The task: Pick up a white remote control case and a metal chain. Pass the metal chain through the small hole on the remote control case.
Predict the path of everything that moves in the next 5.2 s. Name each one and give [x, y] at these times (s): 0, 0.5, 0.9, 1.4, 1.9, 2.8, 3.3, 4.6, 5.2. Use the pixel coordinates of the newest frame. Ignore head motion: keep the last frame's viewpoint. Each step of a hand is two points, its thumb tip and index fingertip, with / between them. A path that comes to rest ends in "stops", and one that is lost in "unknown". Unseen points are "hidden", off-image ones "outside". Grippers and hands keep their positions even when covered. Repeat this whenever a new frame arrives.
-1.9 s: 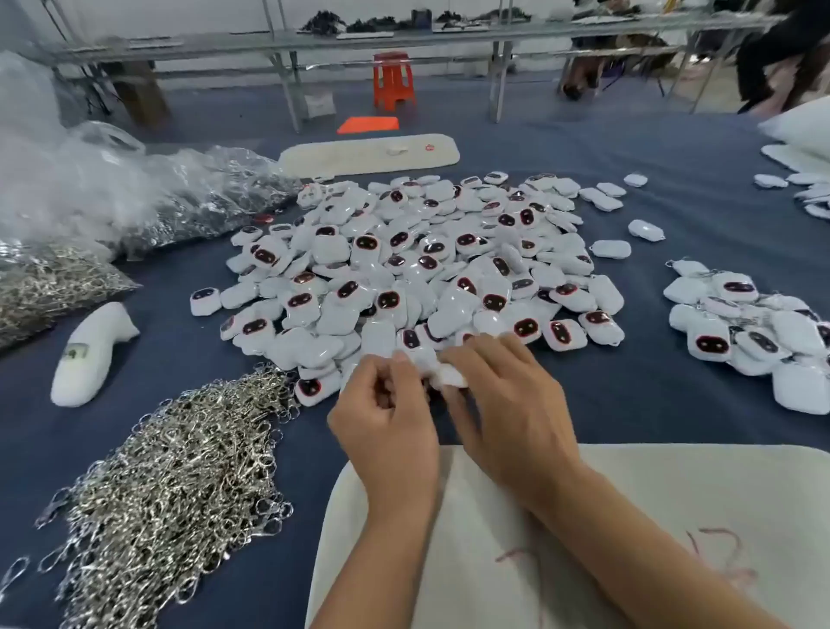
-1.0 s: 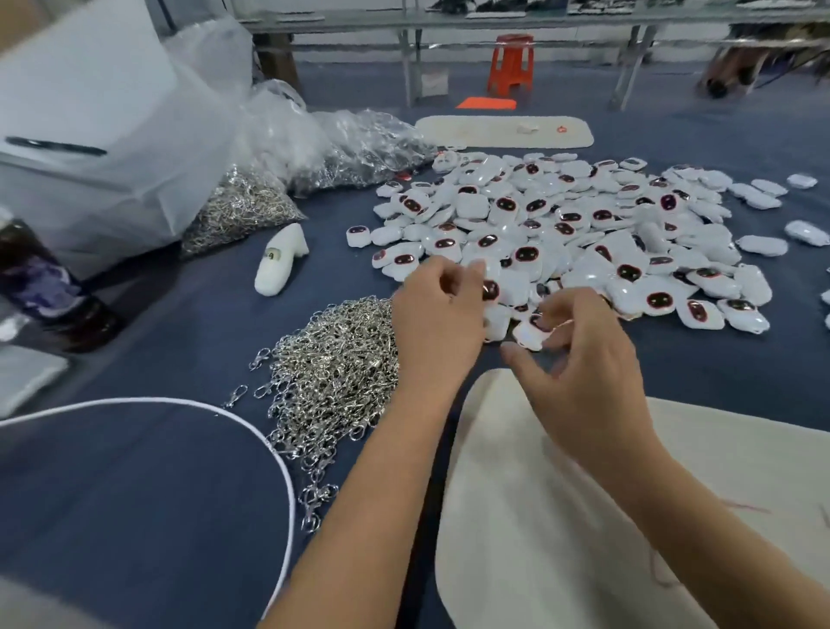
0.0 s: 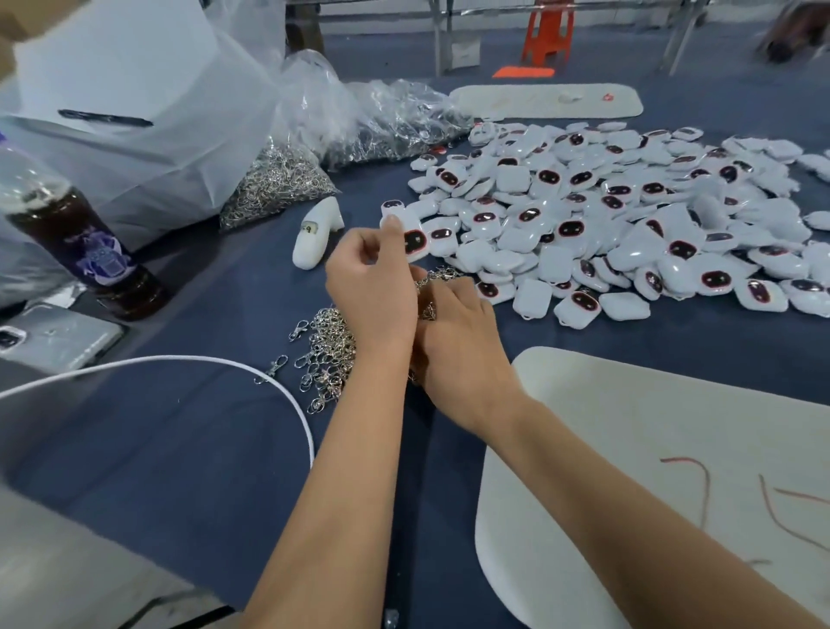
white remote control case: [407, 235] [450, 247] [665, 346] [664, 349] [664, 345] [673, 351] [666, 334] [683, 359] [699, 350]
metal chain with clasp: [427, 311] [510, 307] [770, 360] [728, 348] [722, 348] [733, 346] [728, 330] [719, 376] [755, 351]
left hand: [388, 221]/[395, 258] [430, 234]/[438, 256] [701, 341]/[733, 343] [697, 347]/[728, 340] [703, 347]/[719, 353] [710, 344]/[720, 338] [710, 333]/[720, 336] [713, 364]/[726, 368] [738, 337]/[751, 345]
right hand: [416, 345]/[407, 338] [526, 293]/[499, 316] [748, 364]/[756, 395] [720, 358]/[731, 339] [710, 357]/[733, 347] [737, 349]/[735, 349] [732, 351]/[743, 308] [743, 361]/[725, 360] [782, 335]/[774, 339]

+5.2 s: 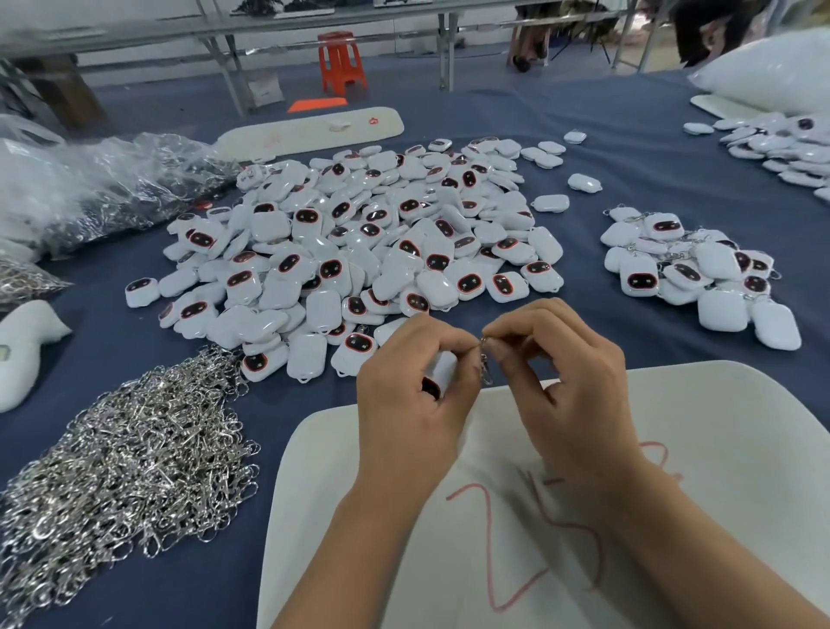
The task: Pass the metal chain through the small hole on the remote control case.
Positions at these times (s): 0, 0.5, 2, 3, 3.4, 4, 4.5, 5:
white remote control case: [438, 376] [430, 375] [532, 372] [534, 378] [551, 366] stops
metal chain with clasp: [484, 361] [474, 344] [477, 365] [485, 375] [491, 359] [484, 366] [487, 352] [495, 361]
left hand: [468, 350]/[474, 359] [459, 349]/[468, 356] [466, 373]/[473, 372] [475, 378]/[480, 382] [473, 359]/[480, 368] [471, 375]/[486, 371] [468, 350]/[479, 360] [474, 356]/[488, 362]
right hand: [501, 336]/[496, 342] [480, 349]/[465, 331] [488, 366]/[469, 367] [498, 373]/[481, 374] [493, 361]/[488, 360] [506, 351]/[490, 361] [486, 359]/[485, 360] [497, 360]/[498, 363]

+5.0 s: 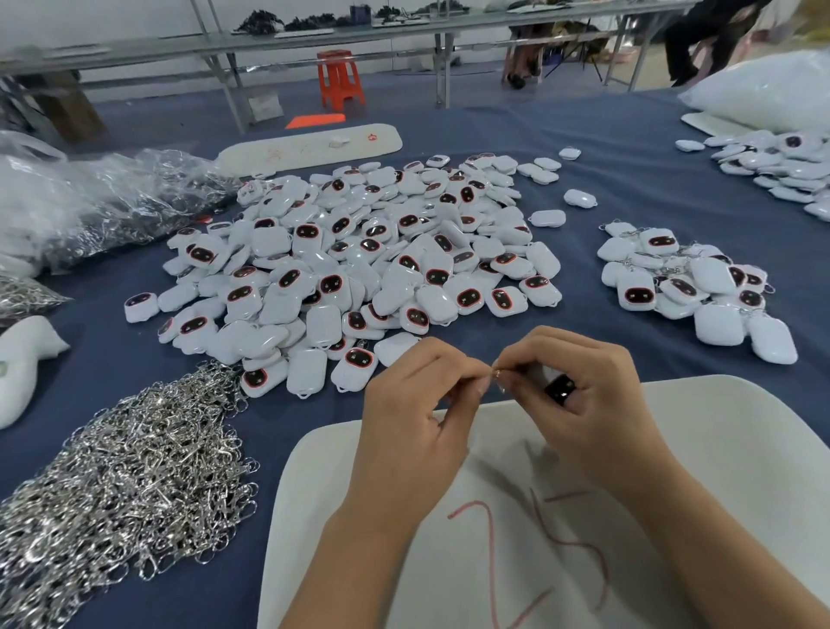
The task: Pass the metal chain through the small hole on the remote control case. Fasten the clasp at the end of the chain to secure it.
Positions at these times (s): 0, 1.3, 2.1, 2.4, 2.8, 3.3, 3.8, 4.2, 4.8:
white remote control case: [555, 385] [538, 397] [548, 386] [546, 387] [548, 387] [547, 357] [532, 374] [536, 378] [536, 379]
metal chain with clasp: [495, 377] [474, 387] [488, 385] [487, 385] [490, 369] [488, 367] [497, 388] [508, 399] [503, 402]
left hand: [475, 372]/[488, 378] [467, 363]/[482, 369] [481, 378]/[487, 384] [477, 378]/[487, 386] [475, 361]/[490, 374] [454, 366]/[473, 370] [476, 386]/[491, 400] [481, 390]/[494, 405] [491, 390]/[495, 404]
right hand: [497, 376]/[499, 379] [481, 388]/[488, 393] [492, 375]/[495, 387] [490, 376]/[497, 388] [497, 367]/[501, 376] [516, 368]/[538, 332] [515, 349]/[514, 369] [519, 357]/[517, 376] [519, 360]/[518, 378]

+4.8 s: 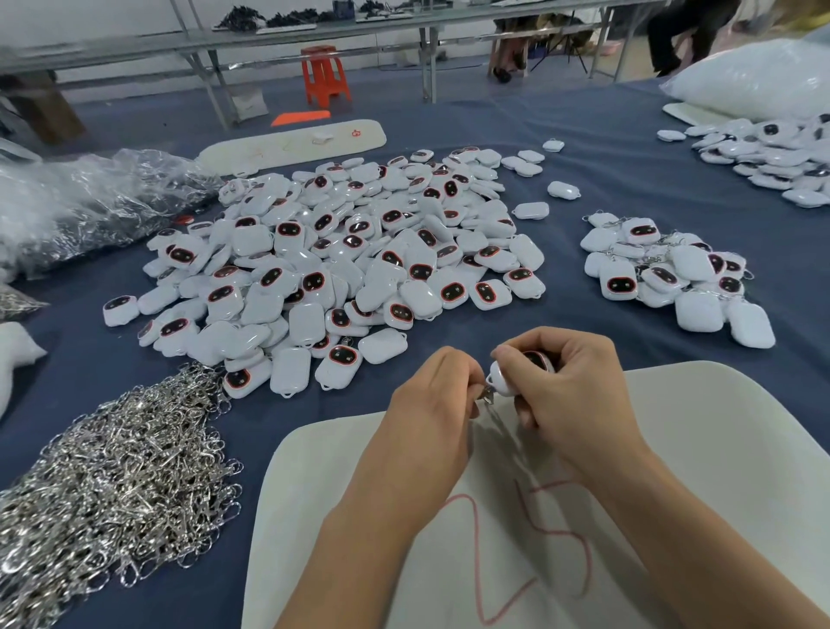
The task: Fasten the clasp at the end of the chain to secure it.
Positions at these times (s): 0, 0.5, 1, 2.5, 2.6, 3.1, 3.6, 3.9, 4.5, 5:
white remote control case: [519, 371] [519, 376] [522, 369] [497, 378] [497, 374] [499, 396] [497, 378] [502, 374] [514, 364] [527, 383]
metal chain with clasp: [486, 394] [488, 397] [491, 400] [460, 423] [459, 426] [457, 439] [475, 428] [474, 422] [476, 409] [478, 396]
left hand: [473, 383]/[478, 397] [468, 397]/[478, 400] [473, 384]/[482, 393] [453, 398]/[462, 408] [457, 403]/[463, 411] [453, 416]/[460, 435] [464, 408]/[475, 417] [470, 399]/[483, 406] [456, 390]/[473, 404] [469, 371]/[479, 380]
right hand: [501, 352]/[500, 371] [497, 361]/[494, 379] [497, 353]/[495, 367] [466, 375]/[467, 369] [467, 376]/[469, 372] [459, 398]/[456, 398] [473, 357]/[478, 374] [477, 354]/[483, 370] [498, 343]/[493, 353] [474, 369]/[465, 365]

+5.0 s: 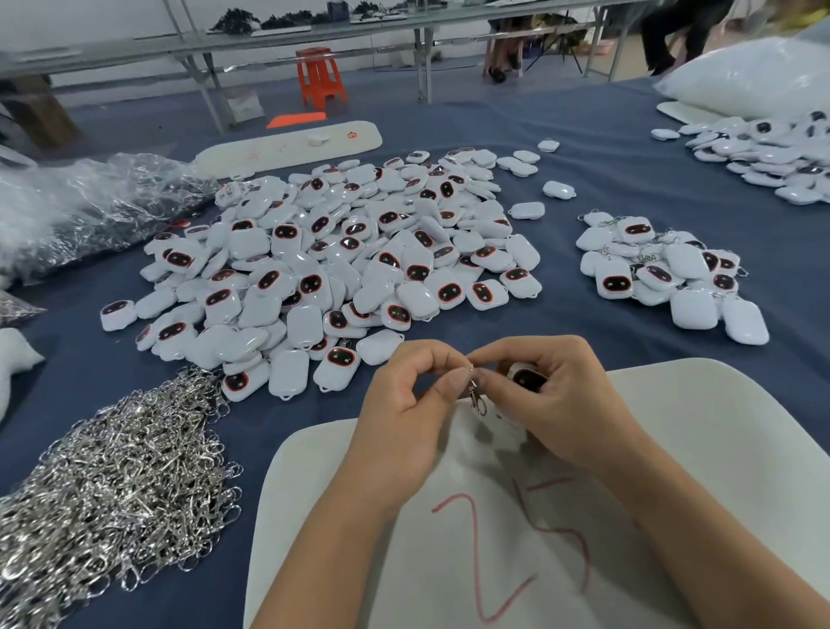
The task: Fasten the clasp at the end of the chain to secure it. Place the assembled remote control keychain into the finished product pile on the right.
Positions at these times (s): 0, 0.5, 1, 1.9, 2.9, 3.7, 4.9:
metal chain with clasp: [476, 396] [482, 382] [482, 389] [472, 378] [463, 393] [467, 386] [464, 376]
left hand: [467, 372]/[476, 380] [467, 359]/[479, 354] [466, 366]/[477, 365] [452, 358]/[467, 368] [444, 380]/[458, 390] [451, 372]/[464, 377] [444, 361]/[461, 367]
right hand: [472, 369]/[462, 365] [479, 359]/[484, 378] [473, 364]/[478, 376] [477, 361]/[476, 370] [475, 381]/[473, 387] [476, 367]/[476, 372] [468, 360]/[477, 372]

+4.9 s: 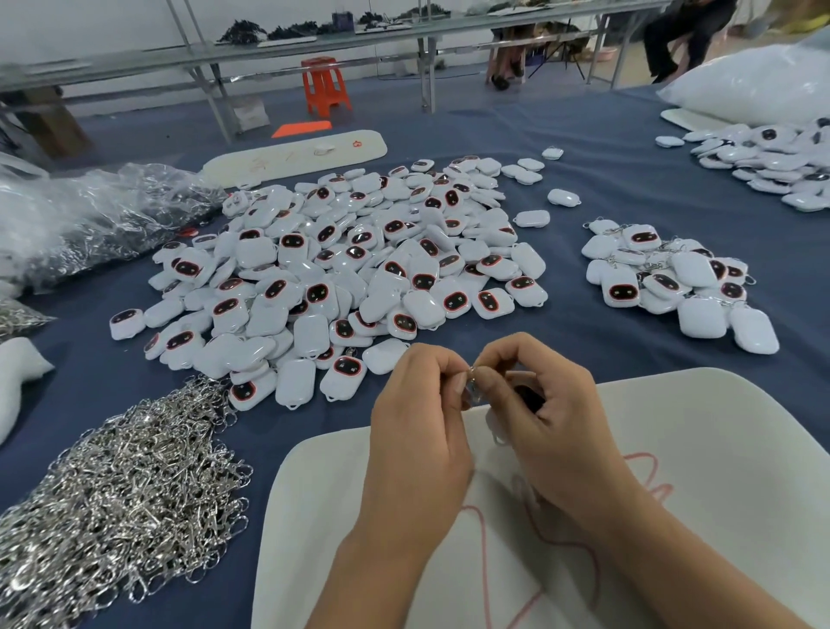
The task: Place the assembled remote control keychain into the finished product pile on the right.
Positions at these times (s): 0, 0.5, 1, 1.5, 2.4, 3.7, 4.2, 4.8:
white remote control case: [519, 402] [516, 355] [512, 363] [479, 377] [496, 363] stops
metal chain with clasp: [471, 386] [487, 399] [485, 392] [478, 391] [465, 388] [444, 383] stops
left hand: [451, 372]/[468, 378] [470, 391]/[488, 395] [465, 410]/[486, 406] [449, 402]/[463, 410] [456, 390]/[468, 393] [458, 372]/[464, 381] [455, 377]/[465, 385] [453, 380]/[465, 382]
right hand: [475, 370]/[484, 383] [496, 355]/[497, 330] [491, 366]/[490, 336] [459, 386]/[460, 344] [481, 368]/[480, 336] [489, 358]/[489, 345] [486, 357]/[493, 345] [487, 357]/[495, 349]

